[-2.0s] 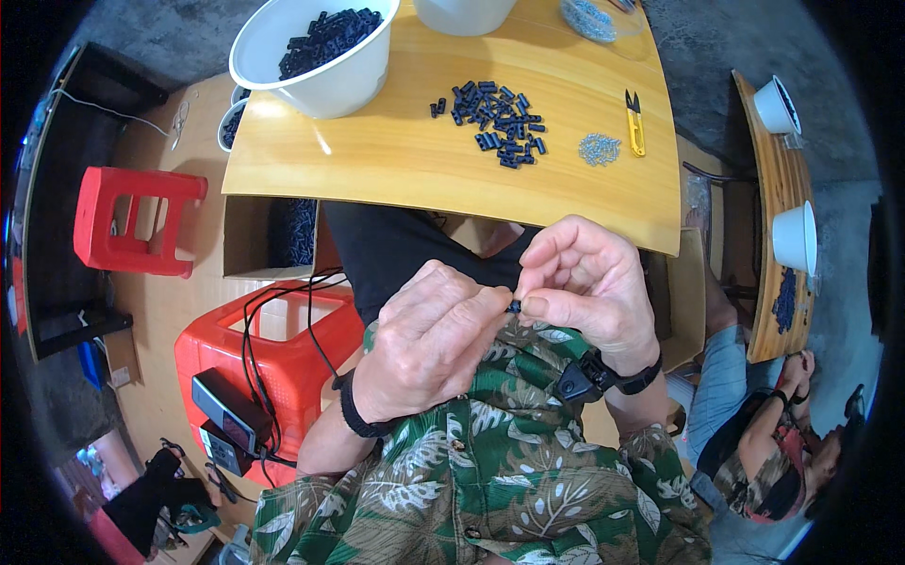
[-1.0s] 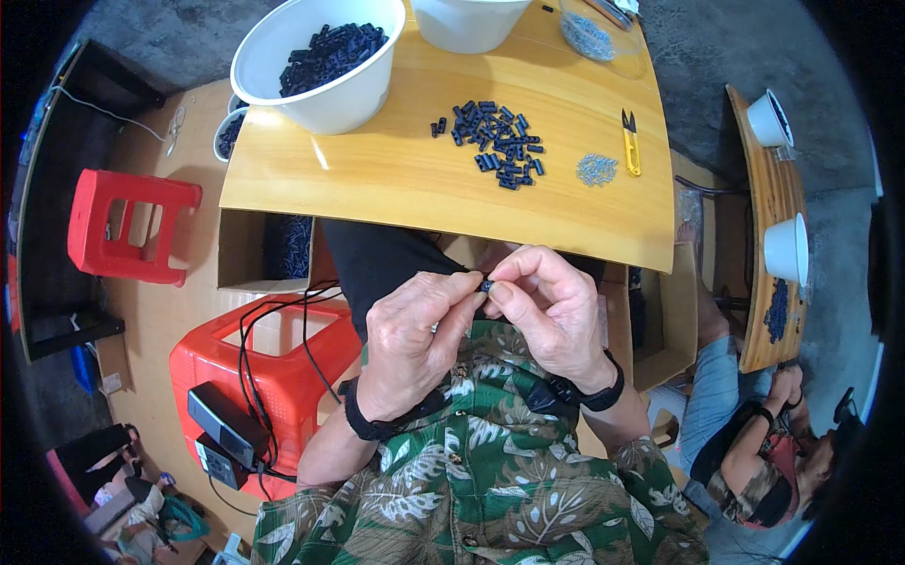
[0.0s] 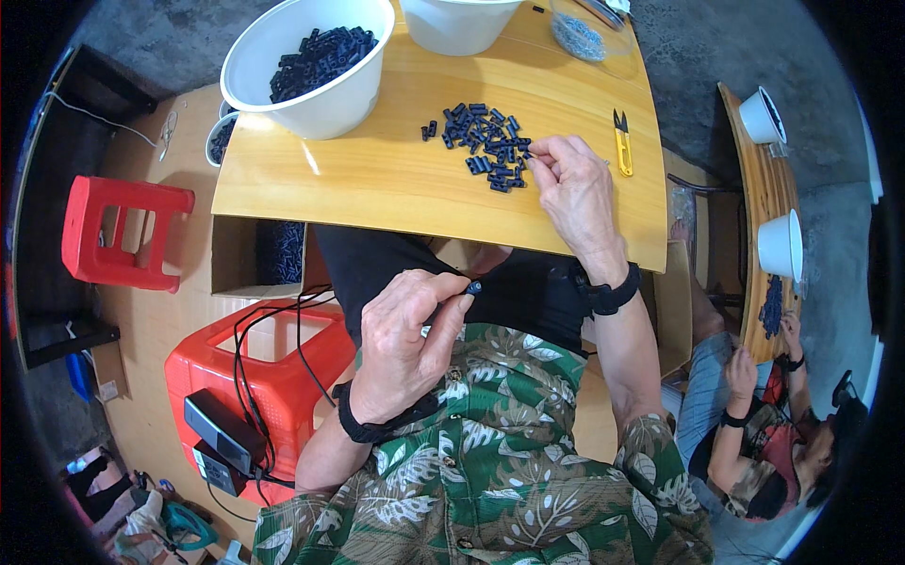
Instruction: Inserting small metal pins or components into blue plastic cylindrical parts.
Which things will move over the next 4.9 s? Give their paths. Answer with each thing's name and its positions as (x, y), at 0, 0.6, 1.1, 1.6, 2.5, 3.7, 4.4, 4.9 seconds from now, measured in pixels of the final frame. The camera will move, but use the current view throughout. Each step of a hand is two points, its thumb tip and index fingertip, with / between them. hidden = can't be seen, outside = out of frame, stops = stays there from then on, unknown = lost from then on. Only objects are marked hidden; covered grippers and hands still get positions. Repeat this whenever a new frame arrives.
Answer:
dark blue plastic cylinder: hidden hidden (493, 306) (502, 326) (508, 333) (508, 330) stops
dark blue plastic cylinder: (525, 164) (531, 208) (538, 269) (535, 324) (532, 332) (521, 327) stops
right hand: (535, 161)/(536, 156) (523, 165)/(532, 163) (544, 268)/(538, 255) (542, 328)/(538, 317) (540, 328)/(537, 327) (535, 320)/(532, 327) (538, 314)/(534, 324) (525, 318)/(505, 315)

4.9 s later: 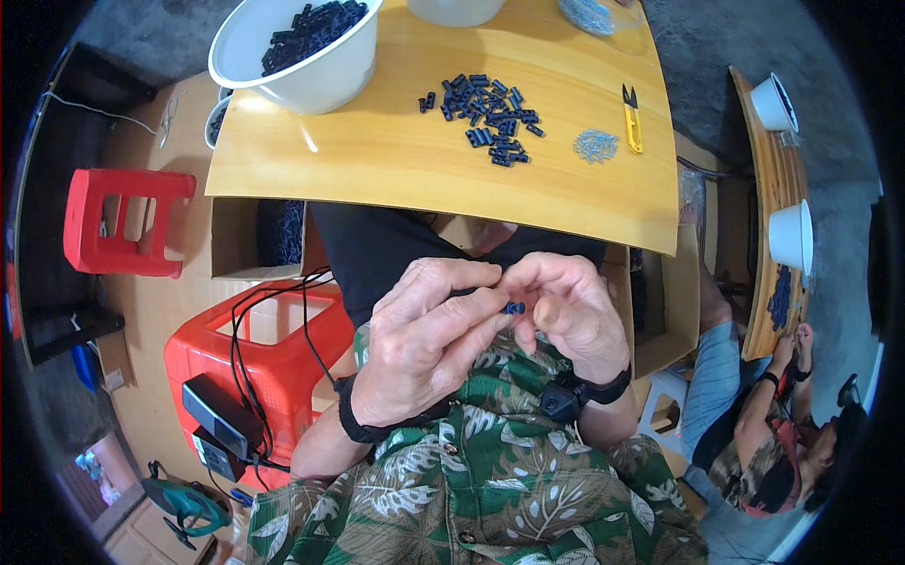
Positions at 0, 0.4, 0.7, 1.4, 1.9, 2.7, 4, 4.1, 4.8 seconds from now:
dark blue plastic cylinder: (509, 308) (519, 319) (514, 312) (500, 294) (246, 220) hidden hidden hidden hidden
dark blue plastic cylinder: (522, 157) (522, 157) (522, 157) (522, 157) (522, 157) (516, 161) (508, 310) (510, 311) (500, 289)
left hand: (496, 321)/(501, 296) (504, 329)/(510, 302) (511, 332)/(522, 305) (488, 308)/(486, 283) (242, 232)/(242, 222) (438, 262)/(441, 246) (501, 320)/(496, 299) (500, 319)/(499, 300) (488, 302)/(486, 285)
right hand: (527, 302)/(506, 298) (531, 337)/(483, 301) (547, 352)/(466, 293) (520, 298)/(464, 271) (572, 197)/(557, 204) (526, 168)/(531, 161) (524, 320)/(534, 289) (516, 317)/(522, 294) (590, 183)/(588, 163)

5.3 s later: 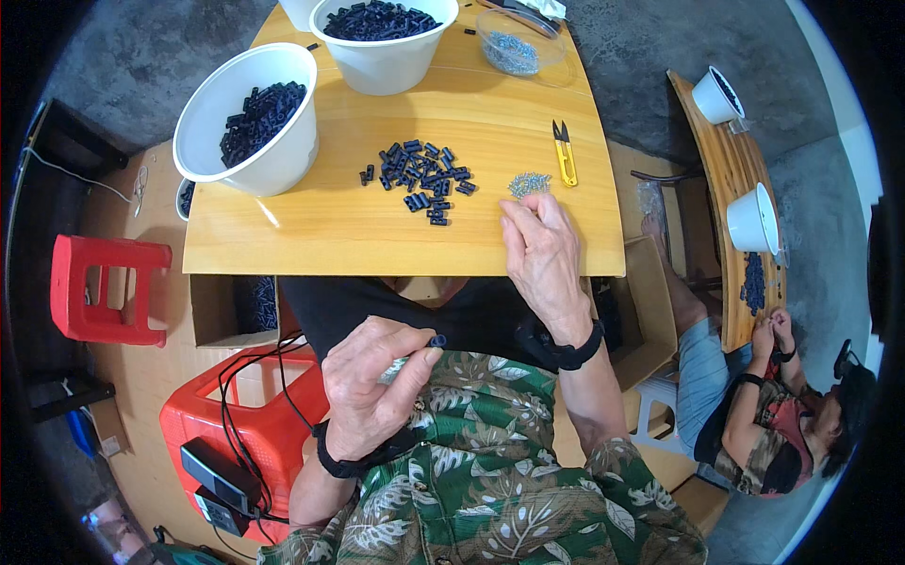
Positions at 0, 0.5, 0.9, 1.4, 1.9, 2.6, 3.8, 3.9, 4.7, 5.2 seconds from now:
dark blue plastic cylinder: (437, 342) (438, 341) (439, 340) (446, 338) (458, 347) (462, 356) (439, 341) (439, 340) (452, 338) (458, 350)
small metal spring: hidden (510, 200) (512, 227) (514, 273) (469, 342) (470, 354) (444, 339) (445, 338) (457, 337) hidden
dark blue plastic cylinder: hidden hidden hidden hidden hidden hidden (461, 192) (461, 191) (487, 317) (479, 348)
left hand: (435, 351)/(427, 339) (434, 351)/(426, 338) (435, 351)/(427, 338) (441, 346)/(434, 336) (454, 356)/(448, 343) (450, 363)/(450, 345) (436, 352)/(430, 340) (437, 351)/(430, 339) (448, 349)/(442, 337) (455, 361)/(452, 346)
right hand: (507, 222)/(506, 205) (518, 212)/(515, 199) (507, 212)/(510, 208) (521, 271)/(520, 255) (480, 343)/(492, 301) (481, 357)/(483, 309) (470, 198)/(475, 197) (470, 198)/(475, 197) (505, 314)/(488, 303) (495, 347)/(487, 340)

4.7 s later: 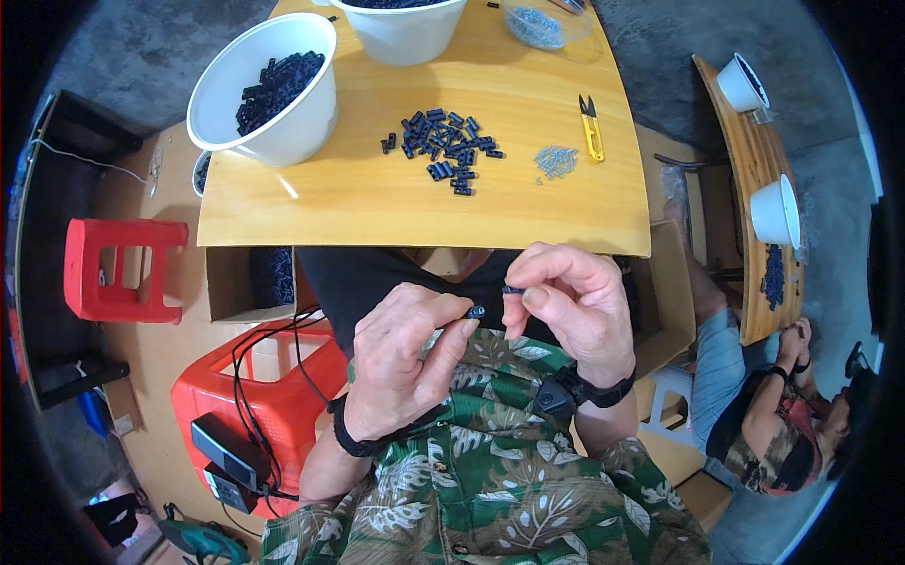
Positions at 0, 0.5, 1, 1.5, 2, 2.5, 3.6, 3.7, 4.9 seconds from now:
dark blue plastic cylinder: (475, 311) (481, 324) (488, 326) (492, 335) (497, 339) (500, 330) (496, 337) (495, 338) (407, 293)
dark blue plastic cylinder: (512, 291) (504, 322) (505, 325) (502, 335) (512, 339) (510, 330) hidden hidden (414, 290)
left hand: (469, 324)/(464, 310) (477, 337)/(475, 320) (477, 338)/(479, 319) (482, 348)/(482, 333) (488, 353)/(486, 337) (487, 349)/(491, 330) (481, 346)/(491, 324) (479, 345)/(490, 316) (414, 304)/(398, 297)
right hand: (531, 288)/(514, 276) (519, 322)/(511, 314) (515, 330)/(518, 321) (519, 342)/(517, 335) (511, 343)/(513, 334) (517, 331)/(520, 336) (494, 346)/(481, 335) (497, 341)/(480, 332) (504, 205)/(505, 209)

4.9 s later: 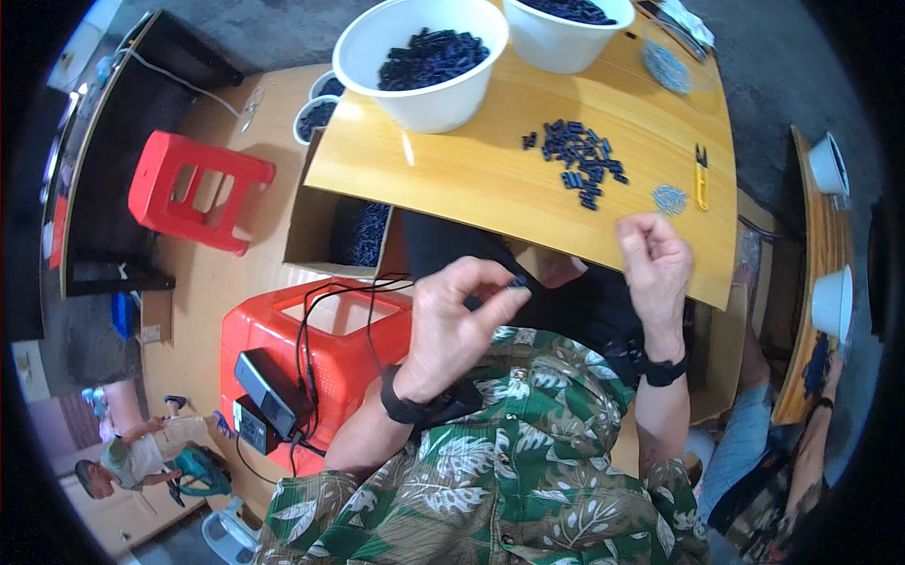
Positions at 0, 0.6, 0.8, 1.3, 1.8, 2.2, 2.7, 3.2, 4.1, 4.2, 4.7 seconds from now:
dark blue plastic cylinder: (588, 205) (588, 205) (588, 205) (598, 209) (607, 304) (609, 318) (605, 330) (600, 320) (592, 306) stops
left hand: (519, 294)/(507, 284) (332, 216)/(329, 205) (412, 228)/(416, 210) (514, 268)/(518, 251) (582, 317)/(588, 292) (580, 330)/(587, 308) (585, 340)/(599, 310) (566, 326)/(581, 308) (566, 315)/(571, 302) stops
right hand: (618, 225)/(617, 229) (606, 211)/(608, 212) (594, 215)/(595, 207) (600, 218)/(605, 215) (609, 313)/(610, 301) (606, 330)/(618, 309) (601, 325)/(591, 315) (581, 322)/(585, 316) (654, 220)/(656, 221) (649, 213)/(652, 216) (644, 226)/(650, 220)

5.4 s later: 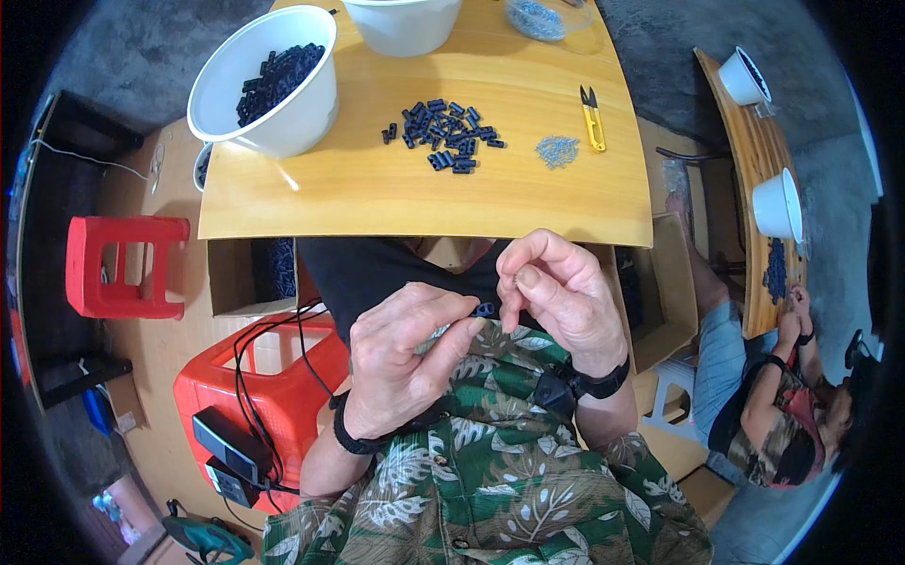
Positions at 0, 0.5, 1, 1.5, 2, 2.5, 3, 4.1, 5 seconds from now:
dark blue plastic cylinder: (485, 309) (488, 316) (493, 318) (494, 318) (493, 326) (481, 314) (465, 299) (459, 293) (453, 295)
small metal spring: hidden (518, 295) (508, 313) (502, 314) (500, 325) hidden hidden (451, 290) (443, 293)
left hand: (476, 323)/(470, 307) (478, 329)/(474, 313) (483, 333)/(480, 313) (484, 333)/(479, 314) (480, 337)/(479, 317) (467, 326)/(467, 307) (458, 318)/(455, 295) (454, 308)/(446, 292) (448, 311)/(438, 296)
right hand: (521, 271)/(506, 270) (531, 290)/(518, 285) (520, 316)/(546, 285) (513, 318)/(539, 293) (513, 319)/(531, 291) (493, 313)/(489, 303) (475, 299)/(478, 294) (432, 139)/(421, 134) (398, 149)/(401, 139)

